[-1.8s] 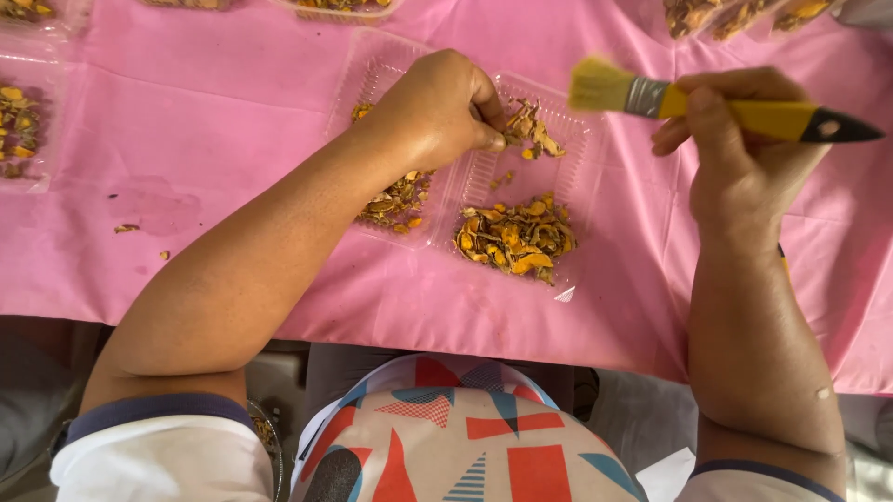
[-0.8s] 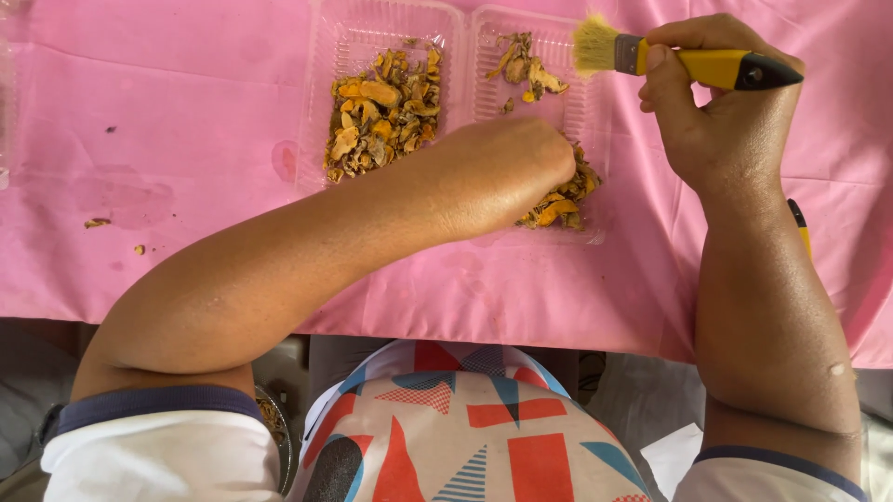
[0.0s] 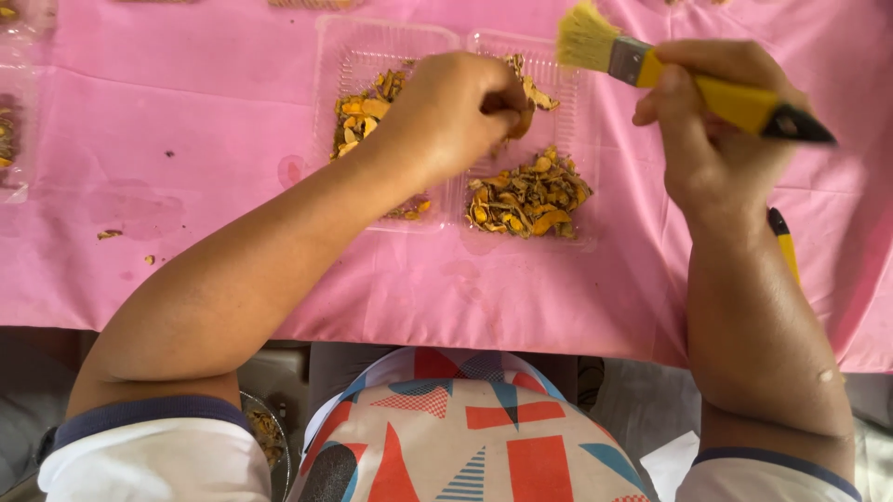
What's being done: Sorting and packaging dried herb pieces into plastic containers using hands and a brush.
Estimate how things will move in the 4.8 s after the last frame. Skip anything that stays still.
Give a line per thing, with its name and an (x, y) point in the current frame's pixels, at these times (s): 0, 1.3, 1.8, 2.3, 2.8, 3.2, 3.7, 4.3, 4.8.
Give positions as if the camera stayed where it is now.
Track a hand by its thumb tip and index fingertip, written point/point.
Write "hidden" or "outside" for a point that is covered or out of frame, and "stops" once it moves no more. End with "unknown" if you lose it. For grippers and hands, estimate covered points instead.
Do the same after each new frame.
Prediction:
yellow-handled paintbrush: (691, 84) (746, 31) (734, 33) (726, 38) (728, 36) (725, 36) (742, 45) (726, 84) (714, 90)
left hand: (513, 122)/(526, 127) (514, 62)/(534, 77) (484, 117)/(495, 124) (479, 190)/(495, 200) (488, 197)/(511, 207) (489, 193)/(509, 208) (520, 124)/(510, 130) (513, 140)/(516, 141) (524, 157)/(483, 171)
right hand: (671, 65)/(662, 52) (752, 14)/(725, 22) (751, 5)/(765, 28) (737, 25)/(748, 29) (743, 29)/(780, 13) (737, 10)/(755, 11) (736, 23)/(720, 24) (710, 56)/(700, 57) (693, 67)/(682, 59)

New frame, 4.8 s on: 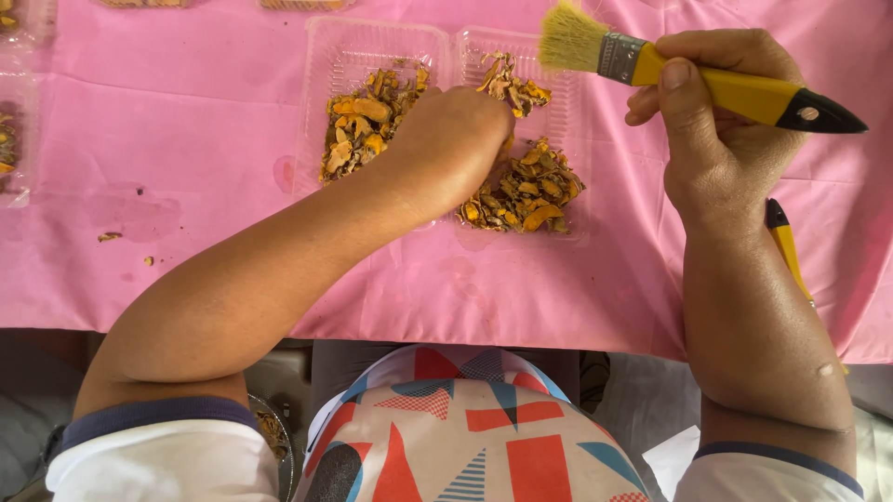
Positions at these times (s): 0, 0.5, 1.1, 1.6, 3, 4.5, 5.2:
yellow-handled paintbrush: (698, 79) (661, 115) (689, 76) (739, 63) (718, 58) (693, 83) (694, 51)
dried orange herb slice: hidden hidden (492, 45) (520, 64) (530, 57) hidden hidden
left hand: (517, 153)/(476, 167) (501, 45)/(499, 61) (488, 22)/(490, 37) (486, 83)/(517, 27) (469, 88)/(492, 77) (524, 78)/(529, 83) (482, 65)/(491, 76)
right hand: (676, 57)/(666, 50) (634, 104)/(623, 97) (667, 62)/(652, 63) (760, 48)/(741, 45) (704, 37)/(690, 46) (673, 68)/(660, 59) (671, 30)/(664, 38)

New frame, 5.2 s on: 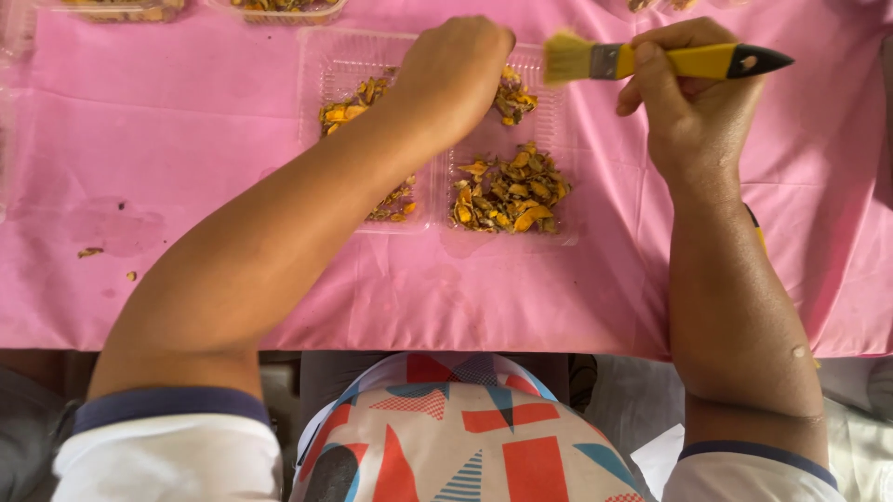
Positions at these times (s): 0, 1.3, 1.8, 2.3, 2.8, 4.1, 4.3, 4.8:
yellow-handled paintbrush: (666, 61) (621, 79) (620, 82) (632, 78) (701, 83) (694, 56) (687, 54) (676, 58)
left hand: (465, 75)/(474, 85) (480, 174)/(500, 193) (469, 178)/(493, 191) (503, 188)/(509, 193) (495, 99)/(487, 106) (461, 86)/(484, 82) (462, 111)/(478, 114) (466, 183)/(483, 205)
right hand: (644, 42)/(638, 49) (606, 68)/(600, 69) (603, 70)/(598, 73) (617, 65)/(608, 66) (689, 65)/(677, 57) (678, 34)/(673, 43) (680, 26)/(703, 61) (665, 28)/(697, 33)

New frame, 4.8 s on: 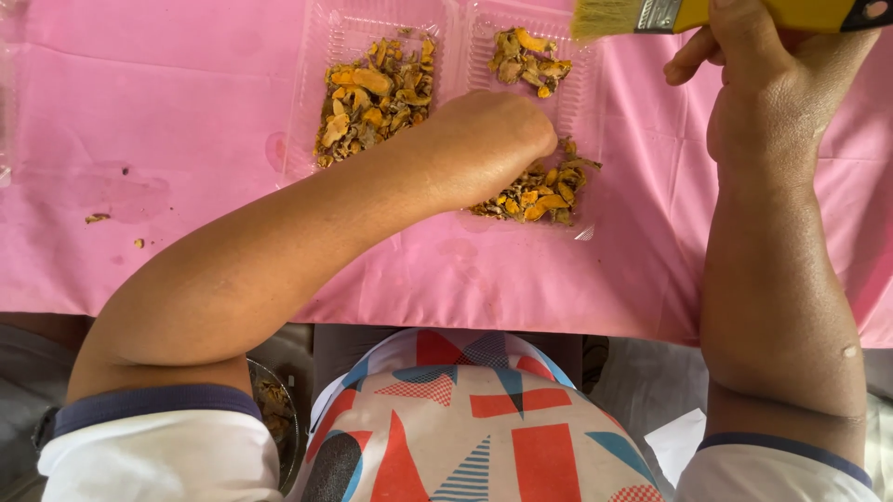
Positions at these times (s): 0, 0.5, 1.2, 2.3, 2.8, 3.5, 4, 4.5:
yellow-handled paintbrush: (737, 10) (696, 81) (729, 29) (707, 39) (719, 29) (737, 16) (735, 18) (719, 24)
left hand: (487, 155)/(504, 179) (505, 90)/(525, 80) (508, 27)/(493, 29) (478, 152)/(471, 164) (515, 53)/(518, 51) (487, 38)/(518, 48) (525, 128)/(501, 121) (451, 165)/(464, 177)
right hand: outside (654, 67)/(644, 61) (709, 6)/(700, 5) (686, 23)/(673, 16) (698, 13)/(696, 5) outside outside/(706, 1) (697, 7)/(689, 8)

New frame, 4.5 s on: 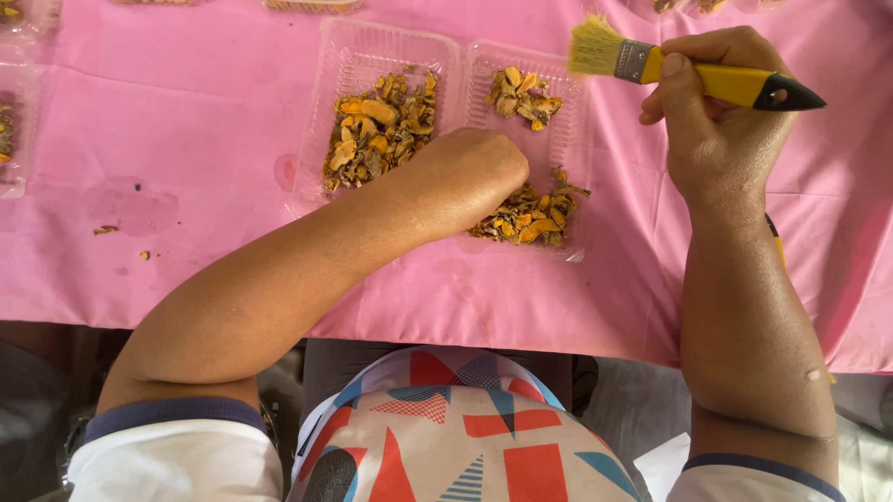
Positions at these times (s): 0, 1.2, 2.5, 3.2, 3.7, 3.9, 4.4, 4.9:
yellow-handled paintbrush: (694, 72) (576, 73) (516, 160) (498, 192) (492, 202) (489, 206) (507, 192) (662, 123)
left hand: (451, 190)/(463, 200) (480, 131)/(493, 130) (436, 216)/(452, 206) (448, 246)/(458, 241) (441, 238)/(456, 235) (440, 233)/(449, 234) (432, 211)/(447, 208) (441, 134)/(449, 132)
right hand: (675, 57)/(668, 58) (562, 86)/(559, 51) (511, 176)/(501, 155) (491, 222)/(481, 190) (485, 234)/(473, 202) (484, 237)/(469, 206) (502, 211)/(491, 191) (699, 124)/(675, 111)

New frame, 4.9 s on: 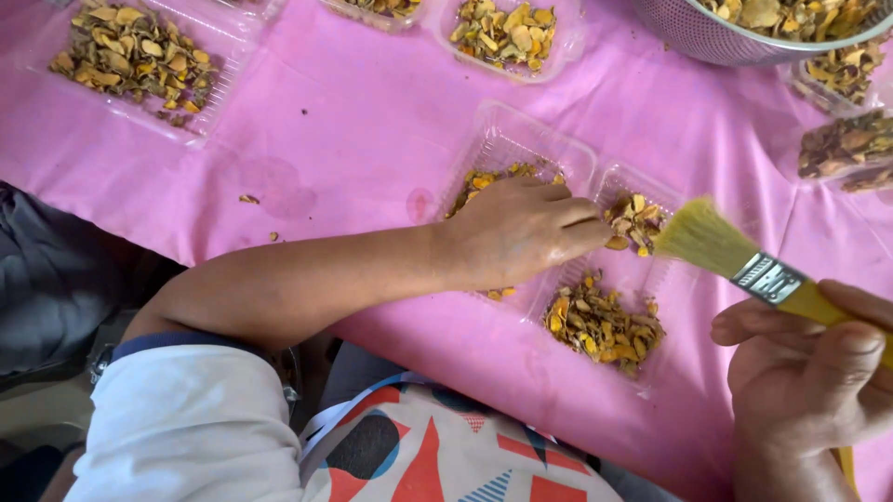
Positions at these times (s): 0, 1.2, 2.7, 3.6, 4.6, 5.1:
yellow-handled paintbrush: (809, 303) (780, 278) (761, 270) (809, 271) (771, 279) (810, 301)
curved orange-brown herb slice: hidden hidden hidden hidden (686, 267) (651, 199)
left hand: (582, 228)/(592, 231) (596, 216)/(597, 235) (564, 292)/(569, 307) (607, 269)/(696, 262) (653, 273)/(648, 288) (628, 200)/(632, 221)
right hand: (861, 328)/(821, 292) (756, 263)/(751, 248) (739, 254)/(742, 239) (789, 255)/(793, 241) (736, 279)/(766, 253) (791, 300)/(788, 277)

